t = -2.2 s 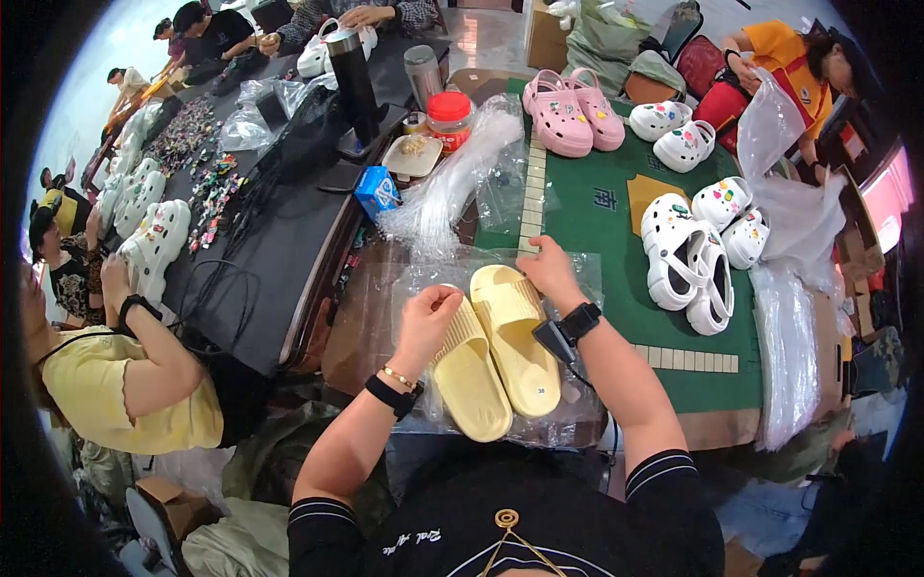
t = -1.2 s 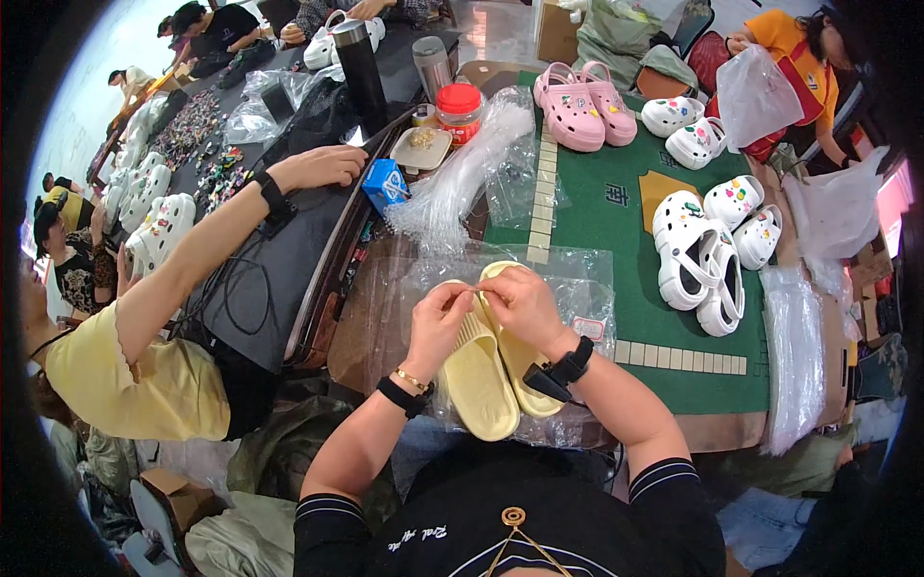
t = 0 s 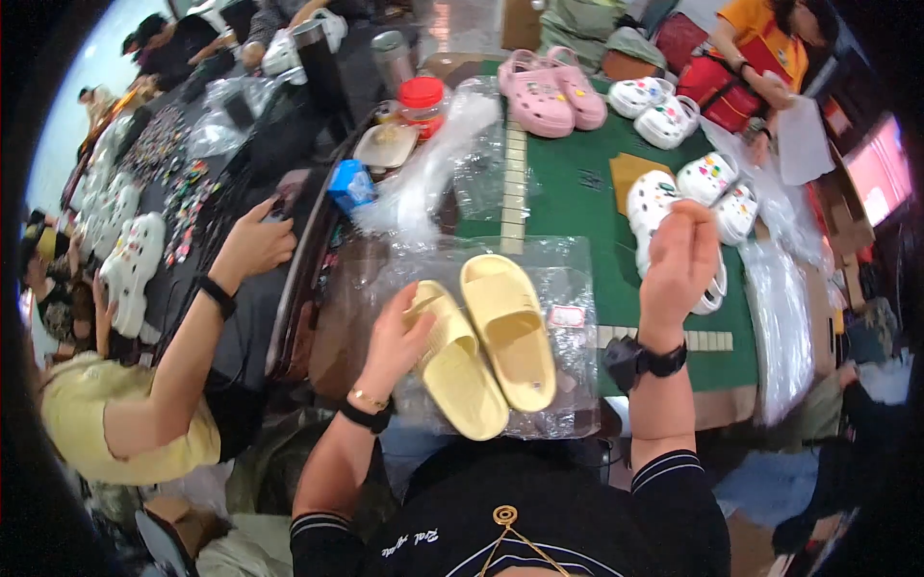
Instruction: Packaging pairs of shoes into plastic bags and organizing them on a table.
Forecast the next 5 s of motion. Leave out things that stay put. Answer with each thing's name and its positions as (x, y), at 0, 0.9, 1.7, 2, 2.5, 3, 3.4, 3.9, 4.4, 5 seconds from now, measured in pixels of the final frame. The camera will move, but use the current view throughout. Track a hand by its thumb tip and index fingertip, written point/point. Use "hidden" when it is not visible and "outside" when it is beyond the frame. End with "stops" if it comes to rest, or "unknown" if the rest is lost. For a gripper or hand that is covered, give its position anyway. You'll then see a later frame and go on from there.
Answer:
pair of yellow slide sandals: (484, 343) (715, 305) (791, 340) stops
clear plastic bag with red-bordered label: (488, 338) (488, 338) (488, 338) (472, 337) (411, 261) (480, 342) (474, 337) (467, 329) (452, 329) (452, 329)
left hand: (428, 316)/(415, 287) (409, 360)/(408, 315) (374, 362)/(347, 313) (365, 358)/(362, 331) (451, 375)/(443, 366) (420, 420)/(417, 430) (393, 350)/(365, 314) (382, 358)/(356, 331) (321, 470)/(318, 470) (293, 492)/(280, 495)
right hand: (676, 215)/(668, 212) (704, 327)/(706, 317) (633, 334)/(648, 326) (576, 342)/(587, 341) (536, 384)/(526, 376) (593, 345)/(585, 346) (576, 306)/(572, 304) (561, 293)/(574, 297) (580, 263)/(583, 266) (608, 275)/(606, 278)

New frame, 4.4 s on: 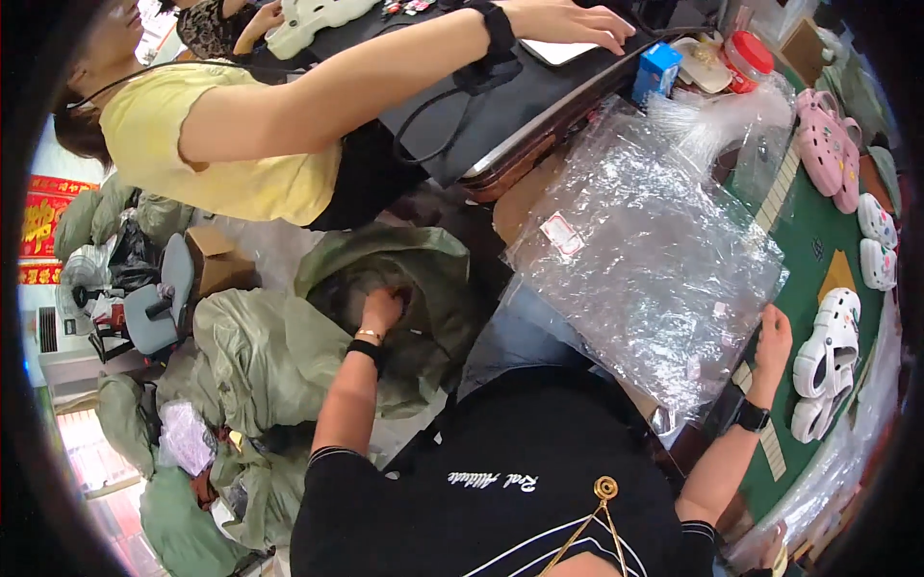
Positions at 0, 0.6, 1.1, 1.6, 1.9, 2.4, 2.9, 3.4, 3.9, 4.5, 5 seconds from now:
pair of black slide sandals: hidden hidden hidden hidden hidden (623, 183) (716, 279) (699, 269) stops
clear plastic sandal bag: hidden (372, 294) (365, 308) (396, 292) (428, 301) (410, 200) (725, 292) (703, 277) (690, 273) (692, 277) (686, 263)
left hand: (405, 294)/(400, 291) (356, 294)/(341, 289) (337, 307)/(324, 302) (367, 335)/(344, 327) (408, 373)/(380, 361) (218, 302)/(193, 245) (663, 370)/(676, 343) (628, 280)/(640, 252) (602, 260)/(574, 238) (601, 187)/(608, 217) (665, 284)/(687, 257)
right hand: (768, 308)/(764, 311) (773, 337)/(768, 337) (759, 330)/(756, 327) (756, 308)/(752, 306) (758, 317)/(757, 317) (744, 306)/(743, 317) (765, 326)/(763, 324) (750, 322)/(747, 323) (746, 321)/(743, 330) (745, 320)/(742, 328) (745, 313)/(742, 323)

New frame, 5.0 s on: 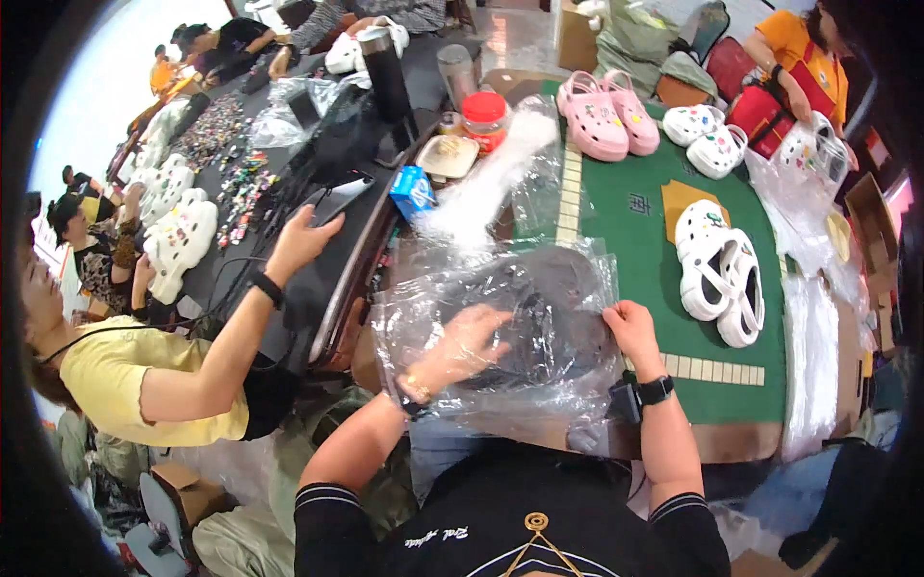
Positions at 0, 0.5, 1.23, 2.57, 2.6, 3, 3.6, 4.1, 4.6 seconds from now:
pair of black slide sandals: (523, 317) (518, 315) (471, 318) (521, 327) (522, 326) (511, 330) (529, 340) stops
left hand: (505, 347)/(508, 316) (529, 328)/(532, 309) (428, 331)/(437, 324) (509, 335)/(494, 306) (502, 332)/(487, 303) (463, 346)/(434, 310) (459, 369)/(451, 353) (472, 360)/(469, 338) (507, 377)/(512, 374)
right hand: (606, 310)/(613, 318) (607, 308)/(613, 316) (626, 307)/(627, 315) (622, 324)/(630, 322) (624, 327)/(632, 325) (547, 362)/(572, 320) (589, 332)/(593, 303) (568, 319)/(556, 316) (506, 337)/(524, 299)

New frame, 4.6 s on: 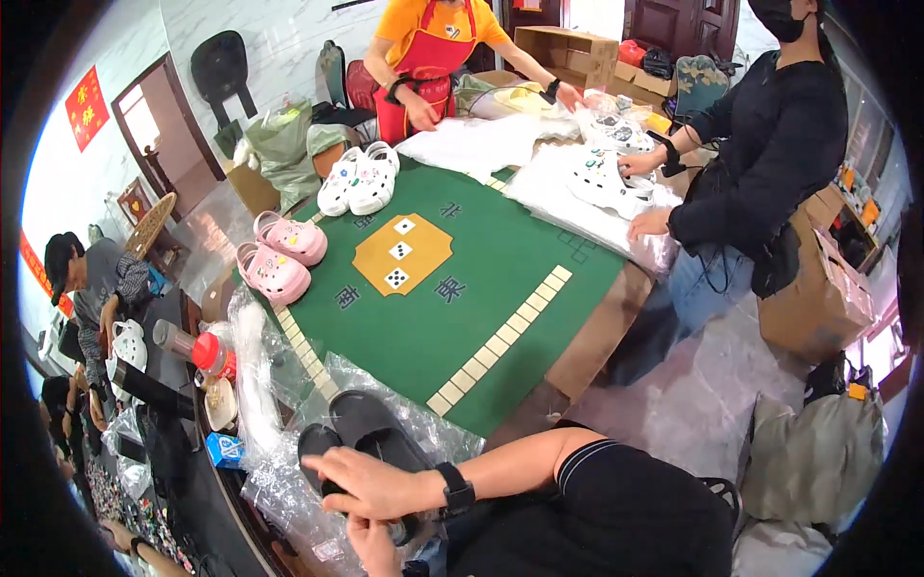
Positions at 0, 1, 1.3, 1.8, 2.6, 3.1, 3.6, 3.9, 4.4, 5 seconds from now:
left hand: (376, 505)/(381, 498) (382, 528)/(389, 536) (352, 498)/(360, 511) (333, 496)/(324, 495) (353, 525)/(350, 523) (401, 520)/(398, 508) (360, 500)/(347, 484) (378, 496)/(366, 480) (358, 497)/(348, 483) (373, 487)/(370, 489)
right hand: (324, 496)/(311, 464) (430, 487)/(429, 482) (405, 466)/(405, 461) (394, 448)/(382, 437) (398, 451)/(388, 440) stops

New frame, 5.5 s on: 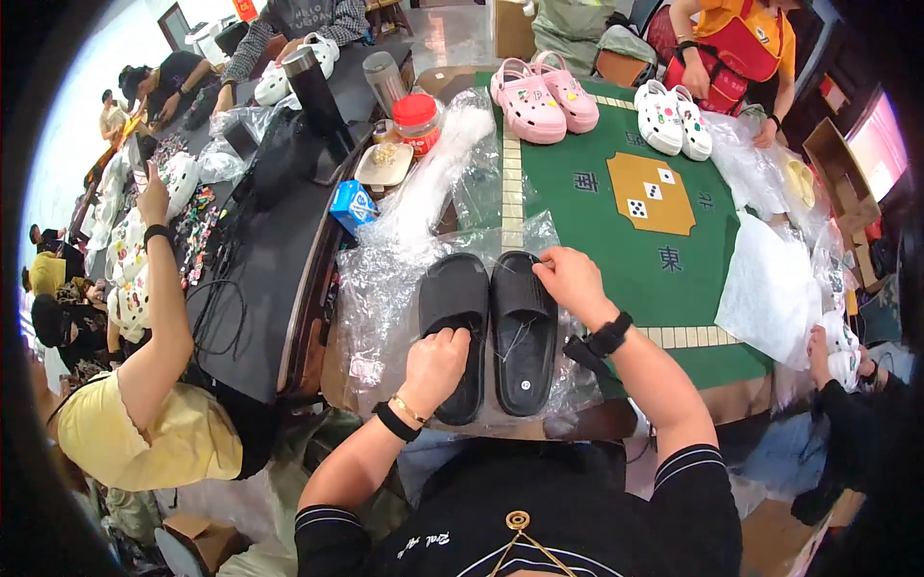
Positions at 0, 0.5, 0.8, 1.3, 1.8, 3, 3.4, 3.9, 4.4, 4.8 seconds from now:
thin clear plastic tie: (504, 346) (504, 346) (504, 346) (504, 346) (504, 346) (504, 269) (516, 276) (527, 269) stops
left hand: (463, 342)/(459, 344) (468, 342)/(465, 337) (466, 346)/(467, 336) (464, 345)/(466, 337) (463, 341)/(466, 332) (471, 272)/(472, 259) (473, 274)/(474, 272) (478, 275)/(476, 273) stops
right hand: (539, 268)/(547, 263) (536, 252)/(540, 249) (503, 254)/(478, 238) (491, 261)/(491, 258) (494, 259)/(462, 246) (478, 273)/(478, 264) (488, 269)/(492, 259) (525, 253)/(526, 247) (530, 260)/(529, 259) (528, 263)/(528, 261)

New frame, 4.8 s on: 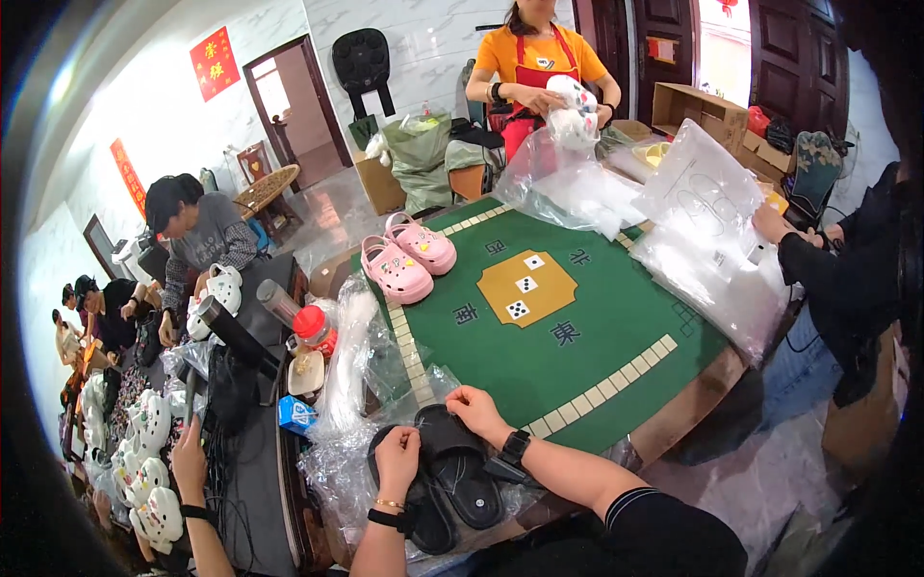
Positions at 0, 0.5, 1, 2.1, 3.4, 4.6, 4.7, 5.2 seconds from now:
thin clear plastic tie: (433, 418) (435, 412) (431, 416) (424, 425) (422, 428) stops
right hand: (449, 403)/(449, 401) (450, 399)/(450, 398) (448, 404)/(446, 401) (440, 411)/(436, 409) (428, 425)/(426, 422) (428, 432)/(425, 428) stops

